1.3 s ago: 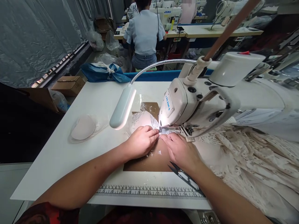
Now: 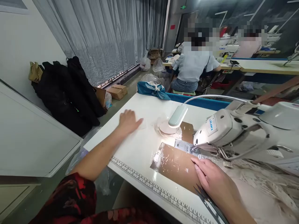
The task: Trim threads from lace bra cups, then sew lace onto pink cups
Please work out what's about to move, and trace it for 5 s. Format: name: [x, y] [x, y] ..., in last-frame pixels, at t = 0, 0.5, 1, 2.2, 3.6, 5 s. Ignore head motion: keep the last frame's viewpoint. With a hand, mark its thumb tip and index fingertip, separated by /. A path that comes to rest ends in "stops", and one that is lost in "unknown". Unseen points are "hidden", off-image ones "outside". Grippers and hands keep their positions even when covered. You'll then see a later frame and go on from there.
pink bra cup with lace: [133, 131] [134, 177] [180, 171] [181, 170] [179, 159] [180, 156]
left hand: [142, 120]/[135, 117] [137, 155]/[140, 148] [180, 154]/[186, 148] [186, 163]/[192, 153] [187, 164]/[192, 158] [186, 158]/[192, 156]
right hand: [198, 165]/[191, 159] [199, 166]/[192, 160] [192, 177]/[190, 180] [194, 165]/[192, 159] [201, 166]/[190, 158] [201, 166]/[191, 158]

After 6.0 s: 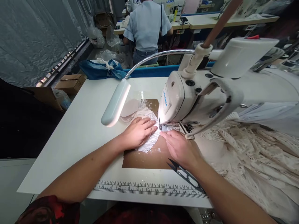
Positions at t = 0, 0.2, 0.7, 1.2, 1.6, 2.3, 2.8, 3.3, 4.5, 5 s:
pink bra cup with lace: [147, 131] [146, 127] [146, 126] [146, 124] [146, 123] [145, 123] [145, 123] [145, 122] [143, 120] [143, 133]
left hand: [152, 135]/[158, 128] [152, 141]/[159, 136] [153, 144]/[160, 138] [155, 143]/[161, 134] [156, 142]/[160, 131] [155, 143]/[159, 135] [154, 147]/[159, 144] [156, 140]/[161, 135] [153, 133]/[157, 126] [156, 144]/[155, 135]
right hand: [169, 140]/[160, 134] [170, 141]/[161, 135] [170, 143]/[160, 139] [169, 141]/[161, 136] [171, 141]/[162, 138] [170, 148]/[160, 146] [170, 147]/[160, 144] [170, 149]/[161, 146] [170, 140]/[161, 134] [172, 142]/[163, 137]

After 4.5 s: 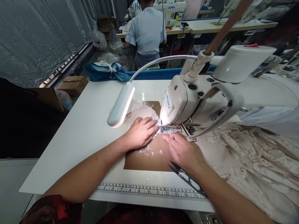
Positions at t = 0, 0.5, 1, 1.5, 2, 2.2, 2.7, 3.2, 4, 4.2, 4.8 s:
pink bra cup with lace: [144, 121] [145, 134] [140, 134] [144, 136] [149, 138] [150, 140] [143, 135] [142, 132] [144, 124] [141, 122] [139, 136]
black thread snips: [185, 176] [185, 176] [185, 176] [185, 176] [185, 176] [185, 176] [185, 176] [185, 176] [185, 176] [185, 176] [179, 172]
left hand: [155, 134]/[159, 128] [157, 146]/[157, 137] [161, 145]/[163, 136] [146, 155]/[161, 145] [155, 136]/[149, 142] [157, 147]/[152, 149] [158, 149]/[161, 143] [158, 145]/[162, 139] [150, 132]/[157, 126] [151, 132]/[156, 124] [145, 144]/[150, 145]
right hand: [172, 142]/[162, 136] [174, 144]/[164, 139] [172, 145]/[164, 142] [171, 144]/[162, 138] [170, 143]/[162, 136] [166, 143]/[163, 143] [167, 151]/[165, 152] [167, 149]/[163, 148] [163, 144]/[160, 135] [163, 146]/[159, 137] [191, 180]/[173, 167]

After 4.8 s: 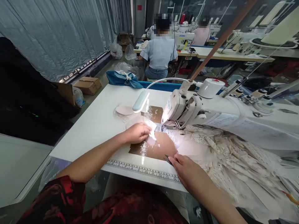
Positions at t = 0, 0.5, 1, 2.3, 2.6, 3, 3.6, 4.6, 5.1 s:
pink bra cup with lace: [144, 130] [146, 145] [144, 150] [143, 154] [143, 154] [143, 154] [142, 156] [156, 144] [153, 145]
black thread snips: [172, 163] [178, 160] [167, 151] [161, 147] [160, 146] [161, 147] [160, 146] [166, 145] [167, 147]
left hand: [148, 136]/[151, 138] [149, 138]/[150, 124] [151, 139]/[152, 140] [152, 143]/[154, 144] [151, 143]/[156, 144] [151, 143]/[155, 143] [152, 145]/[156, 146] [155, 137]/[158, 134] [151, 144]/[159, 138]
right hand: [181, 169]/[168, 159] [179, 162]/[171, 154] [163, 150]/[159, 141] [159, 147]/[160, 139] [158, 147]/[159, 139] [159, 147]/[160, 140] [160, 146]/[158, 140] [171, 147]/[162, 139] [168, 146]/[164, 148]

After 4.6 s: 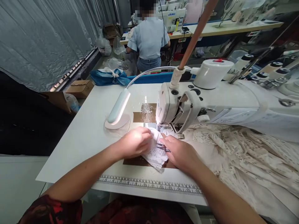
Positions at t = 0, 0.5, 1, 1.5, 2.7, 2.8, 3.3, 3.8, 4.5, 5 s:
pink bra cup with lace: [153, 149] [149, 151] [149, 153] [148, 151] [147, 155] [146, 154] [145, 152] [146, 152] [145, 149] [144, 145]
left hand: [150, 143]/[154, 138] [146, 151]/[155, 142] [152, 147]/[152, 140] [152, 147]/[156, 135] [154, 150]/[156, 134] [153, 150]/[156, 133] [153, 149]/[158, 133] [153, 148]/[156, 136] [152, 146]/[157, 135] [154, 144]/[160, 136]
right hand: [171, 150]/[160, 141] [166, 149]/[163, 152] [168, 150]/[158, 142] [166, 149]/[159, 138] [166, 149]/[160, 141] [166, 150]/[160, 141] [167, 149]/[159, 138] [167, 149]/[161, 142] [168, 148]/[161, 141] [166, 149]/[159, 140]

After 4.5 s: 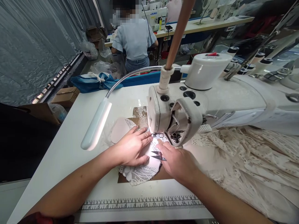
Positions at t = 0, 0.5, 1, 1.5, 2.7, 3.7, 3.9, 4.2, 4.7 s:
pink bra cup with lace: [141, 161] [139, 156] [139, 154] [139, 151] [140, 139] [139, 135] [139, 135] [139, 134] [138, 132]
left hand: [148, 157]/[152, 142] [150, 154]/[156, 144] [149, 151]/[153, 140] [147, 151]/[155, 144] [146, 146]/[153, 138] [149, 153]/[154, 140] [149, 154]/[154, 142] [149, 155]/[155, 144] [150, 150]/[153, 138]
right hand: [166, 155]/[158, 148] [164, 157]/[155, 147] [164, 155]/[155, 143] [164, 155]/[155, 144] [165, 156]/[153, 145] [165, 153]/[155, 143] [166, 158]/[153, 149] [167, 159]/[155, 150] [165, 155]/[155, 144]

